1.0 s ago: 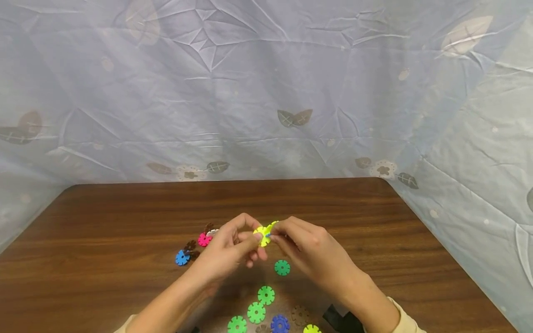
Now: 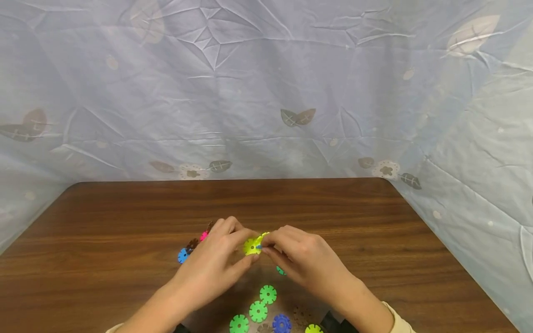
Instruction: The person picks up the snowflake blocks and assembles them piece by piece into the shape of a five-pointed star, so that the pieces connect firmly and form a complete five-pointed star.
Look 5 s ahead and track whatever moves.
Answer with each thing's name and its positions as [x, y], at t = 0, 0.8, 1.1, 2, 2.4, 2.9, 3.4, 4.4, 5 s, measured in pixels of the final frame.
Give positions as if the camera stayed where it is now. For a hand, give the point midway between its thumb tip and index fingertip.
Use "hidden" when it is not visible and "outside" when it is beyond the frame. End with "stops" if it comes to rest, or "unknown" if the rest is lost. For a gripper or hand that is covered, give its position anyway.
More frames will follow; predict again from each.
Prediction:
yellow and blue snowflake block cluster: [256, 244] [200, 242] [205, 260] [206, 268] [204, 268] [204, 268] [204, 268] hidden hidden
dark green snowflake block: [281, 270] [281, 270] [281, 270] [284, 267] [286, 270] [291, 274] [284, 257] [261, 251] [259, 253]
light green snowflake block: [239, 324] [239, 324] [239, 324] [239, 324] [241, 324] [240, 322] [249, 294] [248, 253] [249, 256]
left hand: [256, 245] [201, 250] [205, 268] [209, 270] [237, 313] [244, 323] [250, 293] [250, 255] [251, 253]
right hand: [263, 248] [274, 243] [279, 248] [280, 273] [284, 277] [287, 279] [279, 256] [264, 252] [262, 253]

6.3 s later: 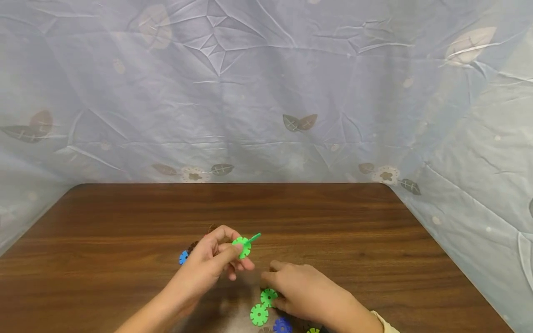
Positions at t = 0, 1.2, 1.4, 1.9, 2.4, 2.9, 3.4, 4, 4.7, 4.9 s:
dark green snowflake block: [252, 239] [259, 240] [258, 239] [257, 239] [259, 245] [260, 243] [253, 233] [241, 225] [244, 226] [246, 229]
light green snowflake block: [268, 297] [260, 248] [258, 249] [258, 250] [257, 248] [257, 246] [256, 245] [252, 228] [254, 231] [256, 235]
light green snowflake block: [259, 314] [259, 314] [259, 314] [259, 314] [259, 314] [259, 314] [259, 314] [259, 316] [259, 308] [259, 283]
left hand: [243, 242] [249, 252] [249, 251] [248, 251] [249, 256] [253, 257] [247, 247] stops
right hand: [270, 299] [263, 251] [261, 253] [260, 253] [257, 257] [257, 256] [261, 246] [257, 315] [259, 307] [258, 280]

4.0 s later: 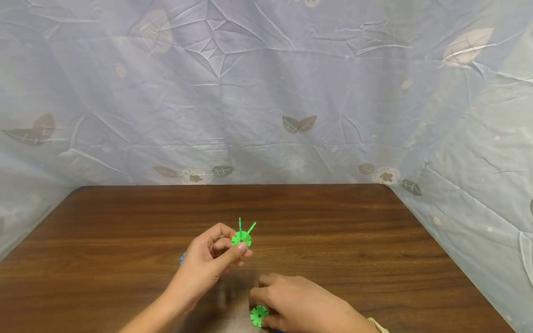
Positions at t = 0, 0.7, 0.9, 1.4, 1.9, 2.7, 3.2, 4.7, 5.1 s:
dark green snowflake block: [241, 226] [244, 226] [246, 229] [248, 233] [251, 235] [251, 236] [250, 236] [218, 232] [212, 228]
light green snowflake block: [242, 240] [242, 241] [243, 242] [245, 245] [246, 248] [247, 249] [246, 250] [229, 250] [224, 243]
light green snowflake block: [252, 228] [254, 232] [256, 235] [258, 237] [260, 241] [261, 243] [260, 244] hidden hidden
light green snowflake block: [259, 316] [259, 308] [259, 284] [273, 230] [273, 230] [271, 234] [270, 236] [235, 223] [227, 218]
left hand: [243, 243] [244, 244] [245, 245] [246, 251] [249, 253] [249, 254] [249, 255] [237, 229] [231, 223]
right hand: [258, 316] [259, 307] [258, 280] [275, 231] [275, 228] [273, 232] [273, 233] [245, 212] [227, 247]

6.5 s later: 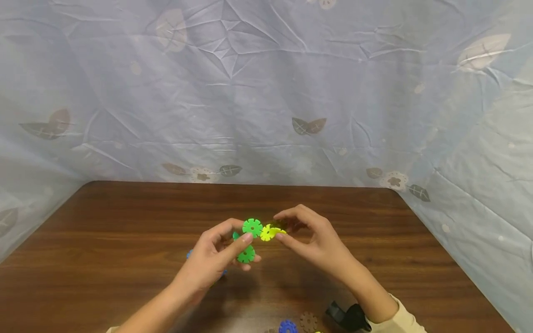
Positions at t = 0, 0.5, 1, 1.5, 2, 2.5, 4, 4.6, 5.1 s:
light green snowflake block: [246, 253] [251, 258] [255, 263] [250, 259] [248, 259] [248, 261] [236, 258] stops
yellow and brown snowflake block cluster: [272, 231] [276, 238] [275, 235] [277, 232] [279, 236] [278, 239] [266, 243] [262, 246] [265, 253]
right hand: [274, 228] [272, 230] [270, 228] [272, 228] [274, 231] [274, 232] [262, 238] [265, 239] [266, 244]

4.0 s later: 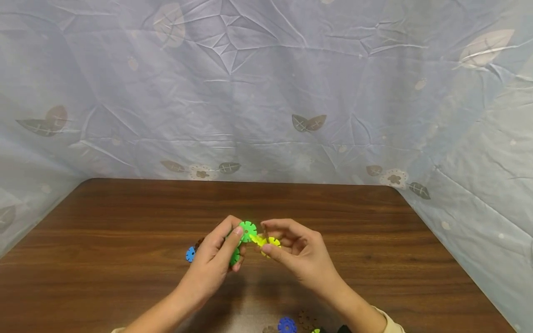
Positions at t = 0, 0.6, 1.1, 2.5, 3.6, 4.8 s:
dark green snowflake block: hidden hidden hidden [222, 224] [223, 217] [221, 212]
light green snowflake block: [235, 256] [229, 252] [231, 256] [214, 236] [214, 226] [211, 222]
light green snowflake block: hidden hidden hidden [228, 235] [227, 226] [225, 223]
light green snowflake block: [247, 231] [244, 229] [248, 233] [242, 233] [240, 225] [238, 222]
yellow and brown snowflake block cluster: [266, 241] [262, 244] [264, 251] [249, 246] [245, 244] [242, 241]
left hand: [245, 232] [243, 231] [247, 234] [268, 247] [259, 239] [257, 237]
right hand: [262, 236] [264, 237] [266, 242] [259, 244] [269, 332] [268, 319]

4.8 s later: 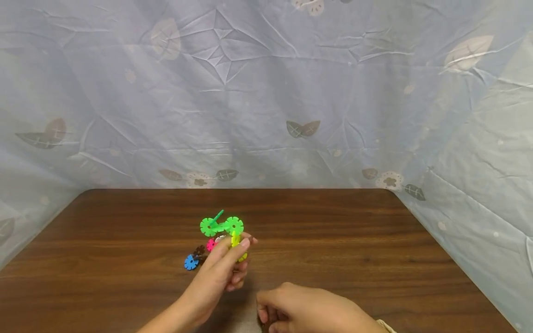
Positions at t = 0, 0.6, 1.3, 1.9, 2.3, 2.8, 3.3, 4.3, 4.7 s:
dark green snowflake block: [217, 216] [230, 222] [235, 221] [239, 225] [228, 225] [222, 234] [219, 240] [193, 216] [194, 215]
light green snowflake block: [208, 227] [218, 230] [221, 229] [224, 231] [215, 234] [209, 243] [207, 248] [179, 225] [179, 224]
light green snowflake block: [222, 228] [232, 233] [237, 233] [240, 237] [233, 236] [228, 243] [225, 249] [200, 225] [199, 224]
light green snowflake block: [234, 226] [247, 234] [252, 235] [255, 240] [248, 237] [243, 243] [240, 247] [217, 223] [217, 223]
yellow and brown snowflake block cluster: [238, 244] [246, 253] [247, 257] [248, 262] [245, 256] [241, 259] [237, 262] [214, 240] [214, 239]
brown snowflake block: [266, 324] [274, 247] [273, 250] [270, 255] [266, 249] [266, 252] [264, 254] [242, 232] [242, 231]
left hand: [254, 241] [260, 250] [264, 253] [267, 258] [262, 259] [262, 249] [259, 250] [236, 228] [236, 228]
right hand: [266, 323] [277, 243] [275, 246] [272, 250] [271, 244] [272, 251] [268, 253] [231, 242] [213, 261]

